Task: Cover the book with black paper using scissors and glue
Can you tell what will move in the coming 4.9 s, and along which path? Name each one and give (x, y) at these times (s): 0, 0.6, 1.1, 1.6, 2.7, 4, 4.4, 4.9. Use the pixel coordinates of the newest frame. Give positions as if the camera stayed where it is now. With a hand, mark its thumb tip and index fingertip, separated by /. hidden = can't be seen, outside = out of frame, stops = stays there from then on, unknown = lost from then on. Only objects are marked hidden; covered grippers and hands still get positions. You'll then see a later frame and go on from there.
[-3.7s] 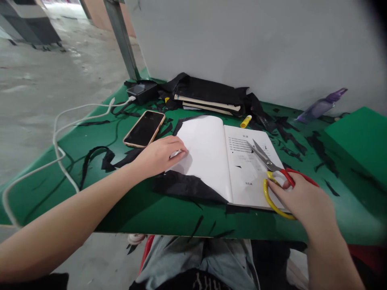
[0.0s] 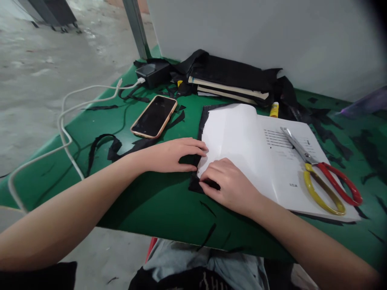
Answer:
yellow glue stick: (275, 110) (275, 110) (275, 110) (275, 110) (275, 110) hidden (229, 145) (231, 142)
small black paper scrap: hidden hidden hidden hidden hidden hidden (207, 148) (196, 155)
left hand: (195, 168)/(210, 158) (197, 174)/(209, 158) (196, 175)/(208, 158) (195, 173)/(208, 158) (197, 172)/(208, 158) (198, 176)/(210, 158) (198, 195)/(207, 159) (207, 171)/(212, 150)
right hand: (202, 182)/(204, 184) (202, 175)/(204, 178) (204, 173)/(206, 176) (191, 198)/(189, 185) (277, 124)/(264, 123) unknown

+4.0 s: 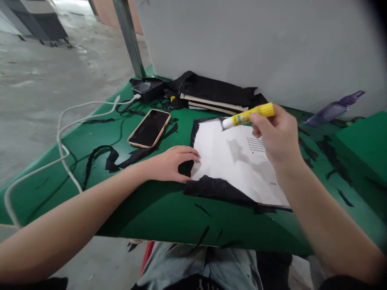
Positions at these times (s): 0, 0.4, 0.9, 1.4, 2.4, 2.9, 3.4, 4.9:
yellow glue stick: hidden (216, 151) (217, 148) (228, 144) (210, 171) (203, 178) (214, 173) (195, 179)
small black paper scrap: hidden (199, 155) (190, 161) (176, 136) (181, 138) stops
left hand: (191, 180)/(201, 163) (192, 196)/(199, 165) (199, 174)/(202, 156) (182, 140)/(183, 132) (190, 200)/(196, 192) (184, 205)/(189, 195) (184, 207)/(189, 199) (179, 210)/(186, 202)

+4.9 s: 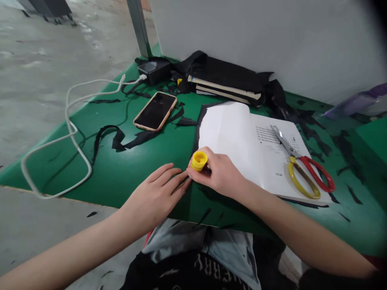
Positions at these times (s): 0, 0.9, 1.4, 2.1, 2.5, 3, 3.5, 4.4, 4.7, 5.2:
yellow glue stick: (199, 162) (223, 138) (196, 166) (274, 170) (247, 204) stops
left hand: (182, 190)/(189, 184) (182, 192)/(191, 184) (182, 188)/(190, 185) (189, 186)/(192, 180) (190, 178)/(192, 171) (193, 167)/(196, 168) (191, 166)/(194, 155) (192, 165)/(192, 152) (193, 166)/(191, 146) (193, 163)/(193, 158)
right hand: (188, 171)/(195, 163) (206, 145)/(212, 143) (193, 173)/(197, 166) (265, 180)/(267, 171) (240, 217)/(249, 201) (265, 174)/(260, 171) (198, 177)/(198, 167) (195, 165)/(192, 160) (195, 163)/(190, 162) (199, 157)/(196, 157)

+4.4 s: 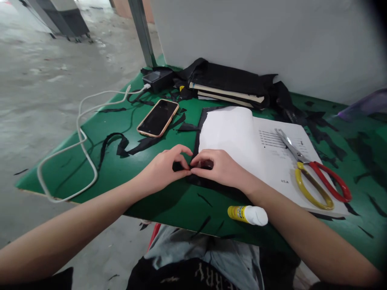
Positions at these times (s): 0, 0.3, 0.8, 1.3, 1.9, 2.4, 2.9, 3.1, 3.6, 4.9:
left hand: (191, 171)/(191, 158) (192, 172)/(191, 152) (192, 169)/(192, 164) (192, 171)/(193, 166) (190, 174)/(193, 170) (188, 177)/(190, 178) (189, 175)/(188, 175) (190, 176)/(188, 174) (194, 177)/(189, 174) (193, 169)/(192, 168)
right hand: (193, 172)/(191, 167) (194, 169)/(189, 168) (198, 164)/(195, 164) (200, 171)/(198, 167) (198, 180)/(198, 181) (195, 185)/(198, 180) (193, 179)/(194, 177) (193, 177)/(194, 177) (199, 166)/(198, 169) (201, 169)/(200, 165)

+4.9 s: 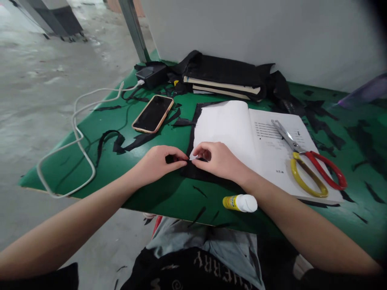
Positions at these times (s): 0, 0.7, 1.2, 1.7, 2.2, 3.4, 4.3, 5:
yellow glue stick: (239, 203) (239, 203) (239, 203) (239, 203) (238, 192) (245, 178) (233, 177) (221, 166)
left hand: (187, 162)/(187, 161) (187, 162)/(187, 162) (189, 172)/(192, 176) (177, 182)/(194, 178) (173, 184)/(192, 178) (173, 183)/(187, 176) (173, 180)/(186, 176) (174, 191)/(189, 179)
right hand: (195, 162)/(194, 159) (202, 160)/(198, 157) (204, 159)/(199, 156) (232, 168)/(215, 169) (227, 205)/(225, 190) (237, 183)/(242, 178) (226, 182)/(229, 175) (214, 176)/(216, 163)

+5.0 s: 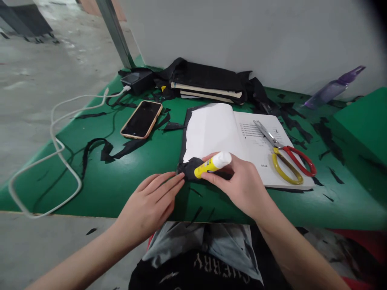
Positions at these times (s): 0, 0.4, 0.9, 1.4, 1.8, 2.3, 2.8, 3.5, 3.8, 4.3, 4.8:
red and yellow handled scissors: (278, 145) (278, 145) (278, 145) (278, 145) (278, 145) (278, 145) (278, 145) (278, 145) (278, 145) (279, 146) (294, 141)
yellow glue stick: (212, 164) (187, 160) (180, 156) (179, 159) (185, 149) (183, 152) (259, 132) (255, 137) stops
left hand: (170, 194)/(183, 180) (178, 196)/(188, 185) (179, 197)/(186, 186) (179, 196)/(185, 186) (179, 195)/(186, 186) (180, 196)/(186, 187) (187, 188)/(192, 178) (211, 165)/(207, 163) (206, 162)/(204, 163) (191, 139)/(190, 135) (188, 131)/(190, 129)
right hand: (207, 174)/(208, 162) (183, 167)/(183, 163) (179, 163)/(182, 161) (177, 167)/(181, 165) (180, 158)/(184, 155) (179, 160)/(183, 156) (254, 131)/(259, 128) (286, 131)/(287, 133) (284, 140)/(294, 144) (279, 159)/(291, 157) (285, 154)/(302, 149)

